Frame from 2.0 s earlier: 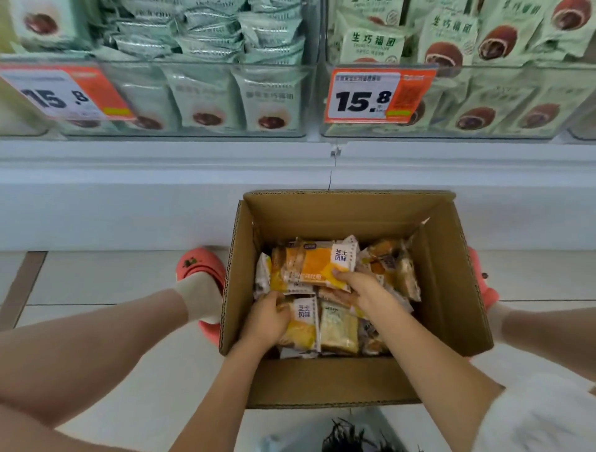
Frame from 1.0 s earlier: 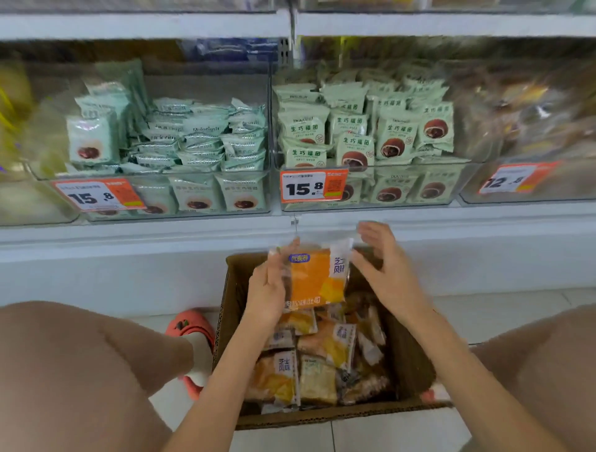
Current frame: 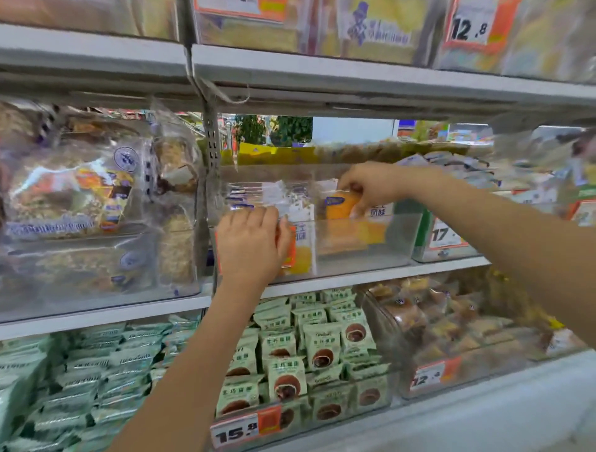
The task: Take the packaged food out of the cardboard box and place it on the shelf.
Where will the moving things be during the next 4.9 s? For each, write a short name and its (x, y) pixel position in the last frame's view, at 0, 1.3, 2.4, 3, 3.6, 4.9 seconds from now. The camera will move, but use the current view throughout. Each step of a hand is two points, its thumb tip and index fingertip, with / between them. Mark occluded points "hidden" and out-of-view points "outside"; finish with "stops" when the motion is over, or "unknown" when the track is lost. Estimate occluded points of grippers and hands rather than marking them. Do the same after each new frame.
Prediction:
orange cheese toast packet: (352, 219) hidden hidden hidden (351, 236) (351, 236)
left hand: (276, 212)/(265, 221) outside outside outside (273, 394)/(266, 400) (274, 223)/(261, 218)
right hand: (349, 221)/(346, 199) outside outside outside (316, 442)/(315, 423) (351, 162)/(350, 168)

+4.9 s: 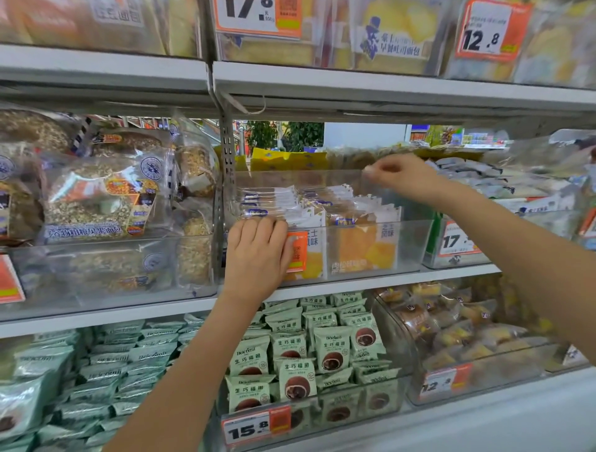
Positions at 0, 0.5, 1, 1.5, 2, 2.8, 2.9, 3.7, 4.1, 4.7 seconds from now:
orange cheese toast packet: outside outside outside outside outside outside outside outside (420, 192) (356, 185)
left hand: (287, 228)/(274, 224) (289, 229)/(276, 225) outside outside outside outside outside (273, 381)/(288, 392) (335, 222)/(329, 211) (351, 234)/(338, 228)
right hand: (362, 169)/(361, 176) (372, 181)/(379, 195) outside outside outside outside outside (337, 445)/(337, 410) (420, 178)/(429, 159) (355, 184)/(363, 183)

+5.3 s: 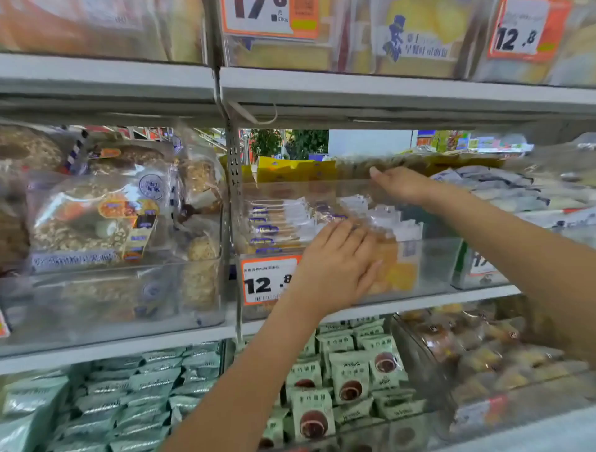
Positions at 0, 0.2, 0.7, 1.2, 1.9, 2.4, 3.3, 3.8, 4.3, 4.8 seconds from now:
orange cheese toast packet: hidden hidden hidden outside outside outside outside outside (461, 277) (415, 186)
left hand: (374, 258)/(362, 237) (367, 338)/(381, 301) outside outside outside outside outside outside (354, 255)/(364, 296) (383, 200)/(391, 198)
right hand: (370, 167)/(374, 184) (373, 197)/(366, 215) outside outside outside outside outside outside (473, 264)/(459, 236) (406, 159)/(411, 157)

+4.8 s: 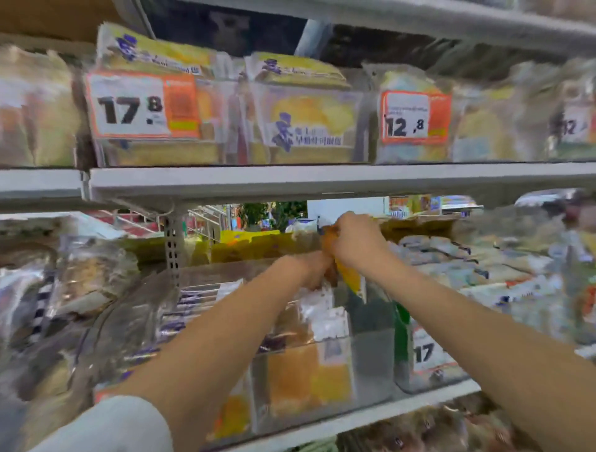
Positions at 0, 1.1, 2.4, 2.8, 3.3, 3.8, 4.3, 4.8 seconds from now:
orange cheese toast packet: (346, 266) (323, 291) (305, 282) (299, 283) hidden hidden hidden hidden
left hand: (322, 280)/(333, 276) (292, 284)/(320, 283) (283, 301)/(288, 295) (281, 299)/(286, 294) outside/(299, 449) unknown
right hand: (333, 238)/(339, 236) (294, 233)/(304, 273) (321, 285)/(318, 265) (315, 291)/(309, 273) (295, 398)/(285, 397) outside outside outside

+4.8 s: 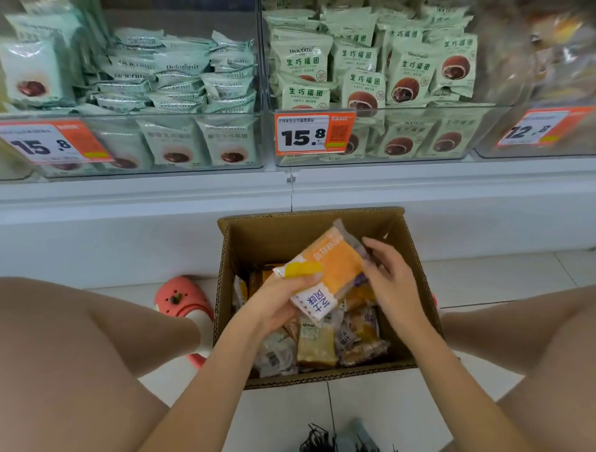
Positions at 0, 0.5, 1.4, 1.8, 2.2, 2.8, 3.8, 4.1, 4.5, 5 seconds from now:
orange cheese toast packet: (323, 270) (349, 270) (347, 255) (452, 150) hidden outside hidden hidden hidden hidden
orange cheese toast packet: (364, 352) (364, 352) (364, 352) (364, 352) (364, 352) (364, 352) (364, 352) (360, 347) (363, 338) (346, 327)
left hand: (323, 280)/(322, 266) (332, 301)/(335, 276) (350, 249)/(339, 241) (394, 204)/(383, 168) outside outside (299, 290)/(297, 285) (278, 339)/(276, 337) (309, 336)/(304, 329) (344, 316)/(341, 314)
right hand: (358, 261)/(359, 239) (399, 248)/(384, 259) (352, 258)/(349, 246) (458, 152)/(463, 142) unknown

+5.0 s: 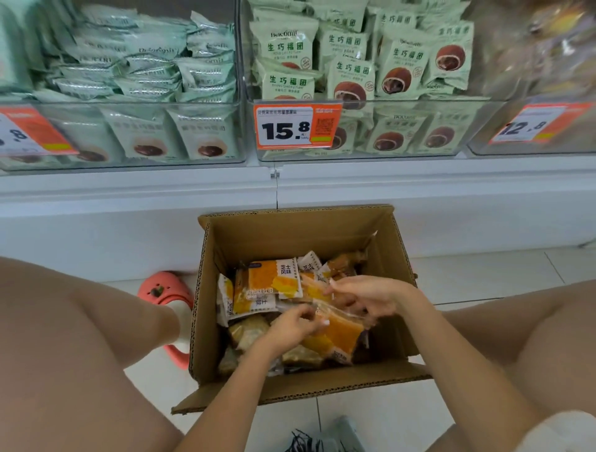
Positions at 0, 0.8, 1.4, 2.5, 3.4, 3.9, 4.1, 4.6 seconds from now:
orange cheese toast packet: (332, 330) (312, 301) (309, 283) hidden outside outside outside outside
left hand: (330, 317)/(328, 314) (285, 251)/(290, 257) (283, 235)/(289, 240) unknown
right hand: (328, 284)/(322, 297) (312, 288)/(310, 277) (323, 283)/(316, 256) unknown

